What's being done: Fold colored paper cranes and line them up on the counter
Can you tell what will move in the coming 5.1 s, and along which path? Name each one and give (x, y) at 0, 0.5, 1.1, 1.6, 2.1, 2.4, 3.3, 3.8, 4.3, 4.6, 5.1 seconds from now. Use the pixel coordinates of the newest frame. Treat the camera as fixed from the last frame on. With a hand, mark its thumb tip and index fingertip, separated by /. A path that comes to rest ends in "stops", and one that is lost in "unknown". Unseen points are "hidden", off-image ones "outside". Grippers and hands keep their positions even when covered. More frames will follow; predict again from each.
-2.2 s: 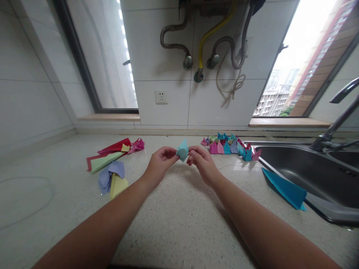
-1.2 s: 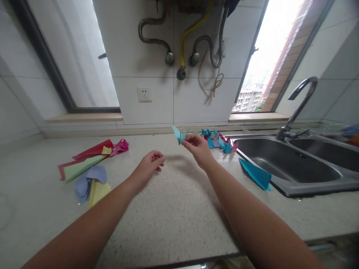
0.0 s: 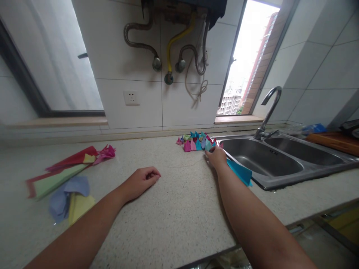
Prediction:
right hand: (206, 151)/(211, 151) (208, 151)/(211, 151) (207, 151)/(210, 150) (211, 157)/(212, 154) (207, 148)/(213, 145) stops

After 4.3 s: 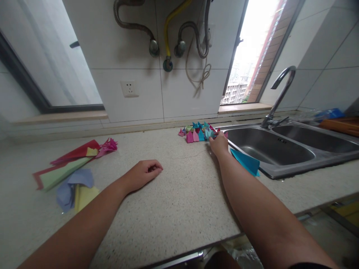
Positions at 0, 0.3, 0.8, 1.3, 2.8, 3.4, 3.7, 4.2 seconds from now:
right hand: (211, 138)/(215, 135) (210, 137)/(215, 134) (210, 136)/(212, 135) (211, 136)/(213, 134) (221, 135)/(220, 134) (220, 135)/(221, 131) (224, 136)/(225, 131) (226, 138)/(229, 133)

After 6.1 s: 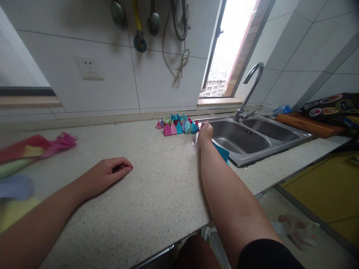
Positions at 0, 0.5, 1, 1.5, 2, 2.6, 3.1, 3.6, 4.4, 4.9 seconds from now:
right hand: (207, 120)/(201, 124) (206, 124)/(207, 127) (205, 126)/(209, 127) (203, 128)/(206, 126) (203, 128)/(205, 127) (202, 128)/(204, 125) (205, 126)/(206, 119) (144, 160)/(139, 161) (147, 158)/(144, 159) (147, 158)/(144, 159)

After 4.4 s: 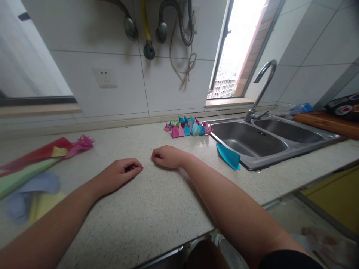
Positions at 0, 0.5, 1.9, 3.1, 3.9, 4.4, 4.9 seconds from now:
yellow paper crane: (59, 152) (59, 152) (59, 152) hidden (80, 134) (136, 153) (134, 153)
left hand: (142, 169)/(142, 171) (142, 169)/(142, 171) (140, 171)/(142, 173) (71, 151)/(59, 150) (88, 143)/(92, 136) (133, 159)/(134, 151) (132, 154)/(134, 147)
right hand: (156, 160)/(153, 161) (156, 160)/(153, 161) (155, 160)/(153, 161) (153, 158)/(153, 161) (154, 159)/(154, 161) (146, 150)/(143, 148) (139, 155)/(142, 149)

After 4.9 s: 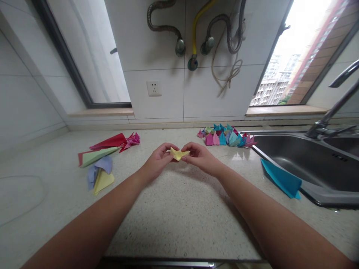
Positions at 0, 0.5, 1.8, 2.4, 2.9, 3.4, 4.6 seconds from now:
left hand: (176, 155)/(177, 150) (180, 162)/(181, 149) (175, 151)/(174, 151) (173, 149)/(172, 147) (181, 161)/(179, 150) (181, 159)/(181, 156) (180, 159)/(181, 160)
right hand: (182, 158)/(183, 152) (183, 157)/(183, 152) (186, 151)/(186, 150) (188, 149)/(188, 149) (187, 149)/(185, 143) (183, 157)/(181, 155) (186, 155)/(183, 152)

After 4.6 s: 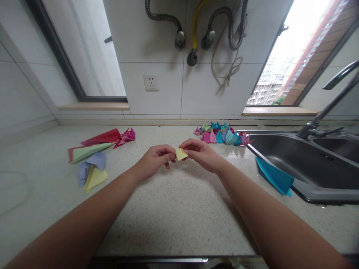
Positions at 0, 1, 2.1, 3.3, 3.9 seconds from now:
yellow paper crane: (181, 155) (180, 150) (180, 142) (178, 147) (179, 149)
left hand: (177, 156)/(178, 157) (176, 155)/(176, 155) (169, 142)/(172, 139) (176, 154)/(175, 142) (174, 154)/(180, 145)
right hand: (183, 152)/(181, 148) (184, 156)/(184, 148) (189, 146)/(190, 143) (183, 152)/(183, 146) (185, 153)/(183, 147)

